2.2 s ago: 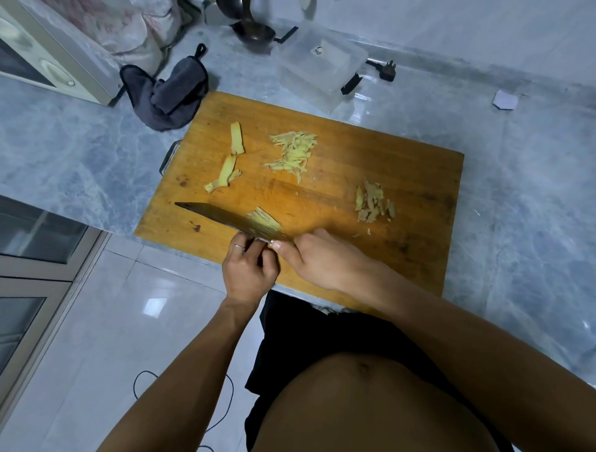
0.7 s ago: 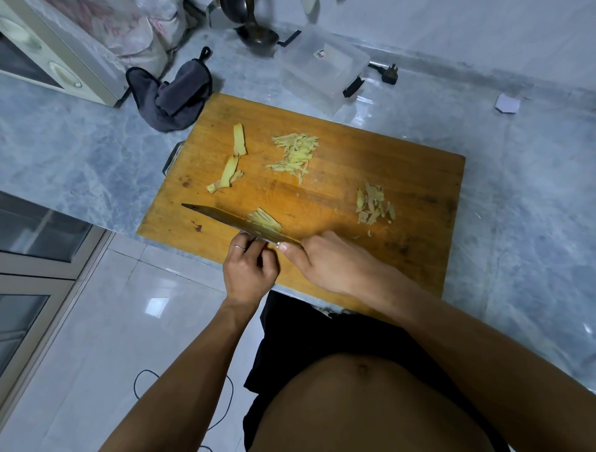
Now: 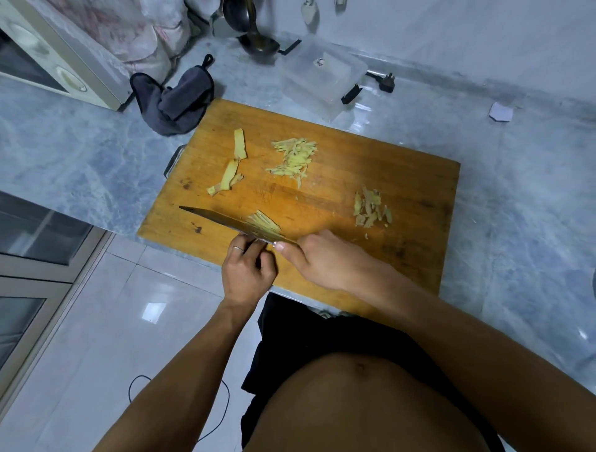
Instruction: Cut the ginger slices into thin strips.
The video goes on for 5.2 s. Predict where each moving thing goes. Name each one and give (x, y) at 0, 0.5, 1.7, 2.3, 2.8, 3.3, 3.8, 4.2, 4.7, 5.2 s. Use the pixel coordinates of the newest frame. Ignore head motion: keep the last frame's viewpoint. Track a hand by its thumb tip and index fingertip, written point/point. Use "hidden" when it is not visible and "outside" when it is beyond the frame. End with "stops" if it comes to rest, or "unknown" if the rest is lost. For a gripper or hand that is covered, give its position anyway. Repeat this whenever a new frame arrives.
right hand: (276, 241)/(309, 265) (266, 242)/(294, 261) (273, 237)/(306, 264) (267, 240)/(294, 264) (281, 241)/(315, 270) (282, 242)/(313, 268) (287, 244)/(319, 271) (283, 240)/(312, 267) (281, 243)/(312, 267) (274, 242)/(302, 264)

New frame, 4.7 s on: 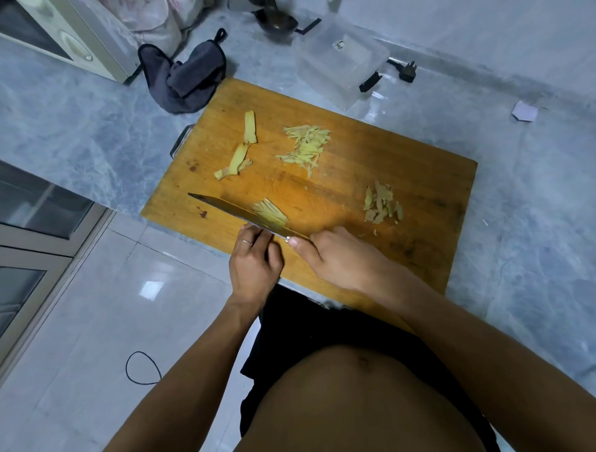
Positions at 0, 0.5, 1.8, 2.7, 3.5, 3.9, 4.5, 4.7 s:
right hand: (290, 235)/(319, 262) (281, 233)/(309, 257) (280, 232)/(307, 256) (294, 234)/(323, 262) (292, 237)/(323, 264) (292, 235)/(321, 262) (289, 236)/(314, 262) (292, 237)/(320, 264)

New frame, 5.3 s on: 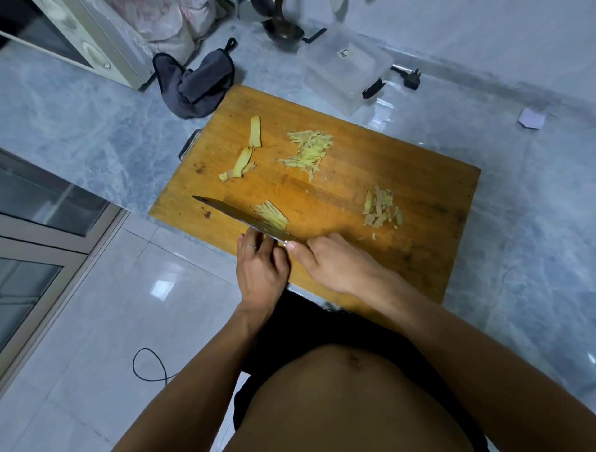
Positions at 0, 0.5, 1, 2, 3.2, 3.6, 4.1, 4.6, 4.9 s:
cleaver with patterned blade: (256, 223) (258, 223) (284, 212) (296, 237) (320, 173) (326, 131) (326, 142) (330, 142) (337, 134)
small bunch of ginger strips: (271, 215) (271, 215) (271, 215) (287, 202) (279, 214) (292, 152) (299, 156) stops
left hand: (272, 246)/(276, 242) (270, 247)/(272, 245) (253, 239)/(263, 225) (291, 194)/(291, 197) (274, 216)/(273, 208) (292, 162)/(286, 163) (280, 190)/(281, 189) (289, 199)/(292, 199) (293, 161)/(297, 161)
right hand: (288, 238)/(313, 266) (287, 236)/(314, 265) (314, 213)/(326, 254) (319, 265)/(349, 253) (341, 206)/(366, 223) (354, 164)/(382, 196) (359, 155)/(350, 196) (363, 155)/(352, 198) (371, 150)/(355, 192)

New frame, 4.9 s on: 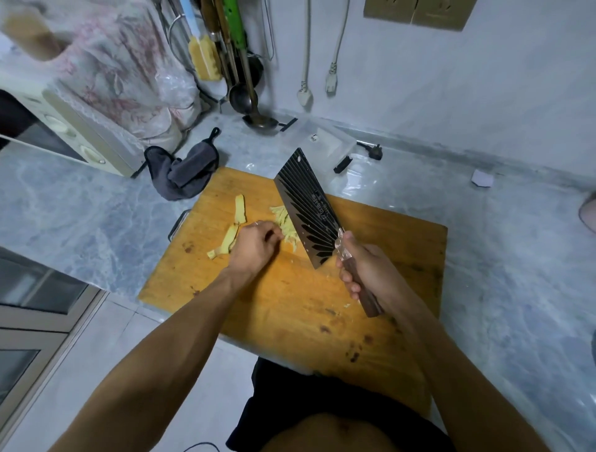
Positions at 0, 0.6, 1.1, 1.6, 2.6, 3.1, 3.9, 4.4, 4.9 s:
cleaver with patterned blade: (313, 216) (305, 233) (294, 263) (300, 261) (259, 221) (270, 227) (267, 237) (271, 244) (256, 256)
ragged ginger slice: (218, 251) (218, 251) (218, 251) (218, 251) (218, 251) (219, 247) (225, 278) (218, 281) (227, 281)
long ginger slice: (228, 239) (228, 239) (228, 239) (228, 239) (228, 239) (227, 238) (214, 245) (217, 257) (220, 277)
left hand: (276, 234)/(281, 234) (232, 227)/(232, 213) (288, 227)/(288, 231) (275, 220)/(284, 218) (210, 253)/(213, 249) (224, 247)/(221, 238) (215, 262)/(211, 254) (212, 261)/(210, 261) (220, 286)/(218, 282)
right hand: (344, 229)/(335, 266) (324, 263)/(346, 265) (322, 289)/(341, 274) (313, 285)/(337, 280) (278, 242)/(291, 275) (290, 250)/(298, 281) (287, 261)/(293, 294) (289, 271)/(296, 303) (275, 279)/(284, 312)

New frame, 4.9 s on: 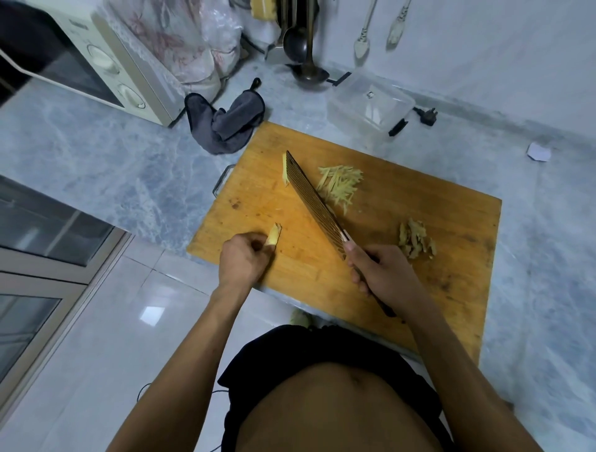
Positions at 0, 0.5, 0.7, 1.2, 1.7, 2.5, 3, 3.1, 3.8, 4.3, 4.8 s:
cleaver with patterned blade: (324, 214) (315, 227) (314, 223) (333, 203) (344, 194) (318, 227) (338, 240) (339, 241) (335, 252) (335, 250) (325, 246)
ragged ginger slice: (281, 240) (291, 240) (295, 238) (295, 234) (295, 234) (300, 237) (331, 250) (336, 244) stops
long ginger slice: (273, 236) (285, 230) (290, 228) (290, 227) (290, 227) (292, 226) (319, 243) (326, 239) stops
left hand: (272, 245)/(269, 240) (286, 235)/(286, 240) (289, 233)/(289, 237) (287, 184)/(282, 182) (275, 174)/(278, 172) (286, 243)/(292, 234) (311, 255)/(314, 247) (311, 256)/(315, 248) (315, 265)/(318, 251) stops
right hand: (346, 239)/(349, 272) (339, 248)/(349, 280) (339, 246)/(349, 278) (358, 228)/(356, 261) (368, 220)/(364, 252) (348, 244)/(359, 276) (371, 247)/(388, 280) (370, 246)/(388, 281) (359, 265)/(385, 292) (357, 263)/(384, 288) (347, 261)/(366, 286)

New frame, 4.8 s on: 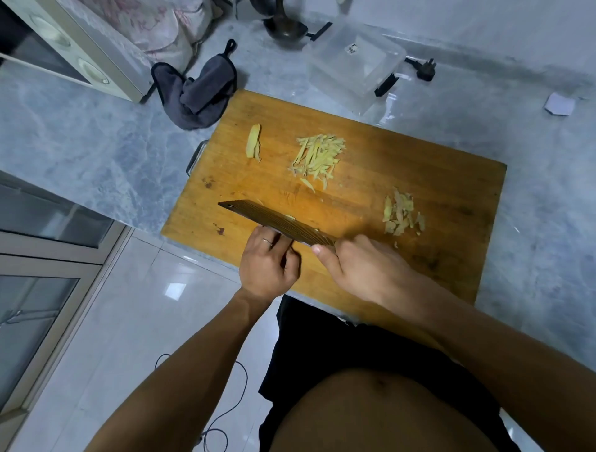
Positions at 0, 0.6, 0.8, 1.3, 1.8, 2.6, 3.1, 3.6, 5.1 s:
cleaver with patterned blade: (289, 226) (289, 231) (288, 230) (278, 224) (280, 225) (282, 226) (273, 221) (276, 225) (272, 226)
right hand: (312, 242)/(336, 268) (313, 243)/(346, 271) (312, 243)/(342, 267) (302, 242)/(321, 258) (304, 238)/(329, 261) (307, 239)/(340, 266) (295, 235)/(317, 258) (303, 238)/(339, 266) (296, 241)/(320, 259)

